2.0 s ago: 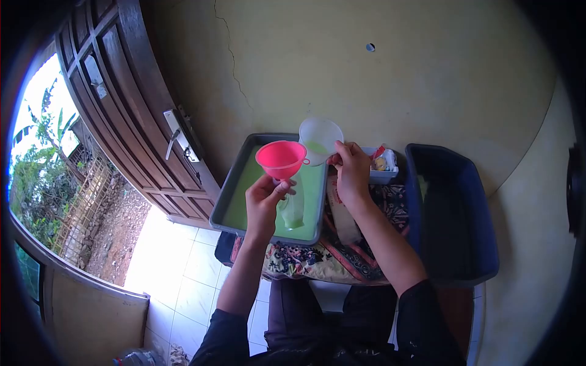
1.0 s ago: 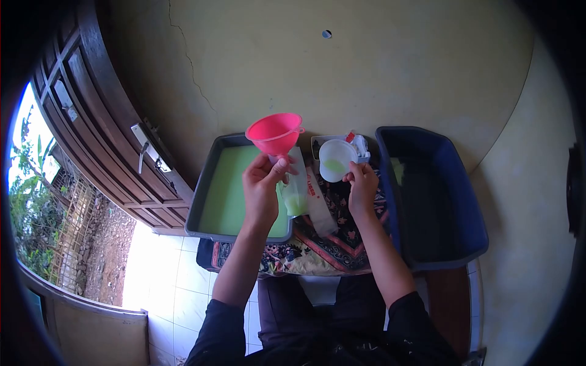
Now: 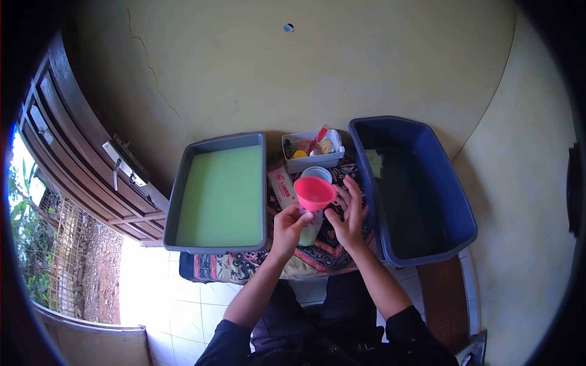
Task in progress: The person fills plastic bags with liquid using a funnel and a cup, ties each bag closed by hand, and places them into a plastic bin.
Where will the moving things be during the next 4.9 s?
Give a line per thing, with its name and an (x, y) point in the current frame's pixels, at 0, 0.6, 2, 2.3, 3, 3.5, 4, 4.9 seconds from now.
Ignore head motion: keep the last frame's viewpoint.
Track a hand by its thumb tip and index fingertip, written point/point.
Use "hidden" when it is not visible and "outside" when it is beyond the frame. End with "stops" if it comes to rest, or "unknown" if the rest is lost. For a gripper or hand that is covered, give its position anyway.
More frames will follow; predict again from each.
pink plastic funnel: (314, 193) (328, 170) (316, 180) stops
small clear plastic bag: (310, 230) (315, 230) (321, 237) (316, 229) (314, 240) (318, 233) (324, 223) (321, 214)
left hand: (312, 214)/(312, 208) (311, 216)/(312, 217) (316, 222)/(331, 237) (315, 217)/(320, 231) (323, 226)/(331, 235) (320, 229)/(323, 237) (326, 228)/(325, 231) (327, 218)/(327, 210)
right hand: (331, 203)/(343, 186) (326, 182)/(335, 176) (330, 210)/(332, 210) (329, 211)/(326, 198) (329, 226)/(333, 229) (328, 220)/(331, 232) (339, 203)/(335, 216) (328, 204)/(330, 205)

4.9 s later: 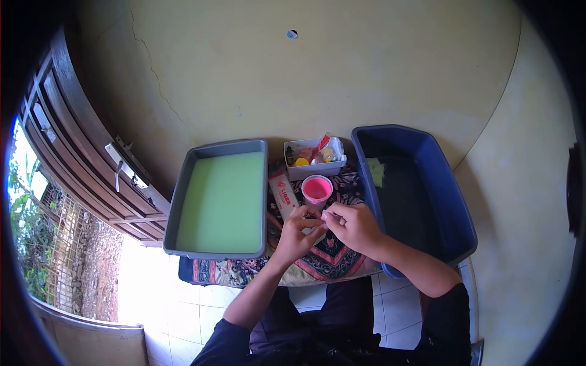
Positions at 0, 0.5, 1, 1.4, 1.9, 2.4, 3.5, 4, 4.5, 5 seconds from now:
small clear plastic bag: (320, 225) (327, 224) (326, 224) (327, 224) (326, 231) (325, 226) (329, 227) (323, 220) (323, 227) (330, 232)
left hand: (326, 229)/(326, 221) (332, 224)/(332, 217) (328, 222)/(328, 218) (328, 219)/(325, 214) (330, 213)/(327, 212) (331, 217)/(327, 213) (332, 212)/(328, 212) (323, 207)/(321, 208) (332, 214)/(328, 204) (333, 215)/(330, 212)
right hand: (327, 216)/(329, 217) (335, 213)/(340, 212) (334, 215)/(337, 222) (333, 220)/(339, 220) (334, 213)/(340, 210) (334, 217)/(334, 214) (332, 213)/(336, 205) (335, 209)/(326, 203) (338, 202)/(341, 203) (339, 205)/(341, 210)

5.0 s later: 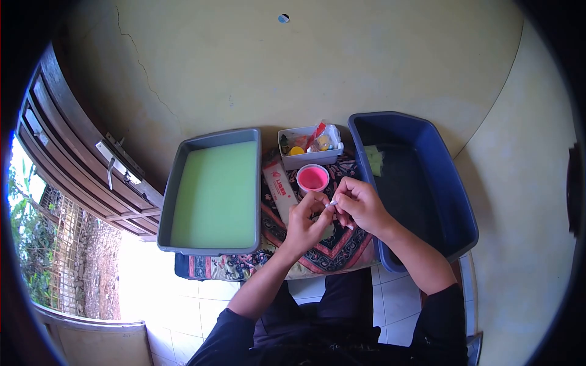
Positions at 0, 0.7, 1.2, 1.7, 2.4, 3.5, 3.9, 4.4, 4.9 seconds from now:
small clear plastic bag: (326, 226) (324, 225) (326, 234) (324, 235) (328, 240) (382, 204) (391, 207) (391, 187) (384, 174)
left hand: (329, 208)/(326, 205) (331, 209)/(328, 201) (333, 218)/(328, 215) (330, 216)/(329, 212) (337, 221)/(336, 219) (365, 203)/(363, 204) (376, 205)/(376, 206) (376, 181)/(375, 179) (374, 163)/(374, 161)
right hand: (335, 197)/(337, 202) (331, 201)/(332, 202) (337, 205)/(343, 210) (333, 211)/(336, 214) (342, 207)/(344, 210) (395, 208)/(392, 198) (401, 212)/(401, 205) (405, 188)/(402, 186) (392, 176)/(389, 177)

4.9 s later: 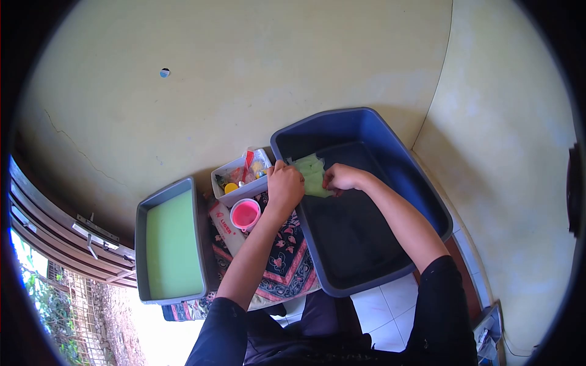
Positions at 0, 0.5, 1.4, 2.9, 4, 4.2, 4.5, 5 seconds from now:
small clear plastic bag: hidden hidden hidden hidden hidden (242, 267) (244, 265) (230, 284)
left hand: (300, 181)/(300, 179) (300, 179)/(300, 179) (293, 184)/(293, 179) (242, 275)/(241, 265) (247, 266)/(248, 260) (248, 267)/(248, 261) (249, 264)/(248, 262) (235, 268)/(234, 261)
right hand: (328, 187)/(326, 187) (325, 188)/(324, 189) (329, 180)/(326, 171) (254, 267)/(249, 260) (248, 266)/(247, 264) (245, 264)/(249, 262) (246, 263)/(253, 262) (243, 291)/(249, 289)

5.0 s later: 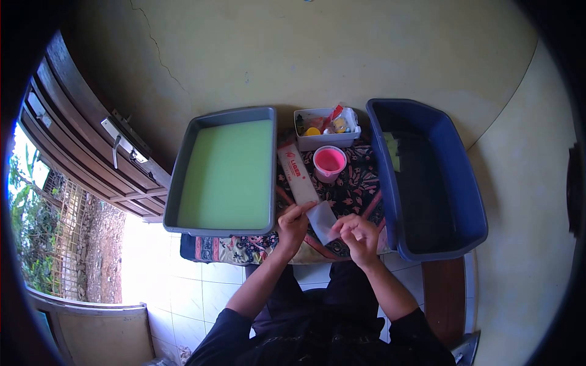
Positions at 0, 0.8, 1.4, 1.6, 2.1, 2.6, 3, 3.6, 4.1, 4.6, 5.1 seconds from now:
pink plastic funnel: (330, 160) (330, 160) (330, 160) (330, 160) (330, 160) (330, 161) (339, 152) (359, 172) (337, 184) (328, 197) (314, 200)
small clear plastic bag: (323, 222) (329, 236) (331, 226) (328, 224) (319, 220) (318, 220) (316, 221) (317, 214) (317, 217) (320, 225) (317, 231)
left hand: (309, 211)/(312, 203) (319, 236)/(333, 234) (316, 214)/(319, 210) (314, 210)/(317, 210) (314, 212)/(311, 211) (314, 217)/(311, 214) (313, 213)/(310, 211) (320, 204)/(315, 201) (322, 203)/(320, 197) (323, 222)/(319, 208) (309, 223)/(310, 213)
right hand: (342, 232)/(341, 233) (343, 213)/(345, 202) (336, 220)/(340, 214) (345, 195)/(345, 194) (341, 176)/(346, 165) (330, 174)/(332, 170) (343, 167)/(346, 161) (376, 196)/(376, 184) (350, 208)/(350, 198) (338, 217)/(340, 206) (341, 203)/(343, 188)

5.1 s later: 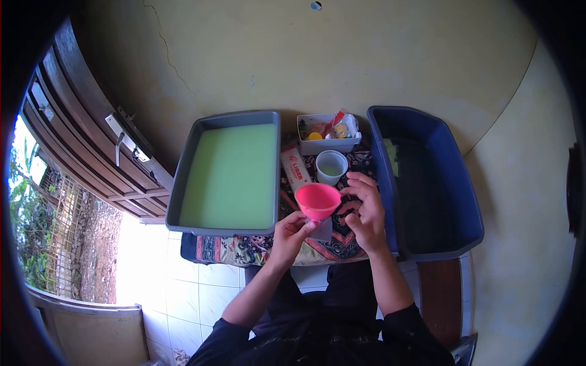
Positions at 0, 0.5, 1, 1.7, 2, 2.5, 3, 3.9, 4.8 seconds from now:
pink plastic funnel: (318, 201) (328, 198) (331, 204) (322, 212) (324, 216) (328, 191) (335, 183) (332, 186) (331, 189)
translucent plastic measuring cup: (331, 168) (331, 168) (331, 168) (331, 169) (333, 168) (353, 144) (353, 136) (352, 140) (343, 141)
small clear plastic bag: (321, 231) (322, 231) (322, 238) (317, 250) (319, 252) (324, 233) (333, 219) (328, 225) (327, 226)
left hand: (314, 223)/(315, 214) (318, 217)/(322, 213) (323, 224)/(324, 216) (324, 234)/(320, 219) (325, 237)/(321, 225) (328, 213)/(324, 202) (336, 206)/(331, 192) (333, 210)/(329, 197) (333, 211)/(328, 196)
right hand: (347, 201)/(349, 188) (335, 218)/(346, 203) (339, 229)/(346, 214) (340, 169)/(343, 177) (344, 169)/(343, 175) (367, 157)/(365, 165) (373, 155)/(376, 167) (371, 155)/(373, 168) (361, 165)/(368, 175)

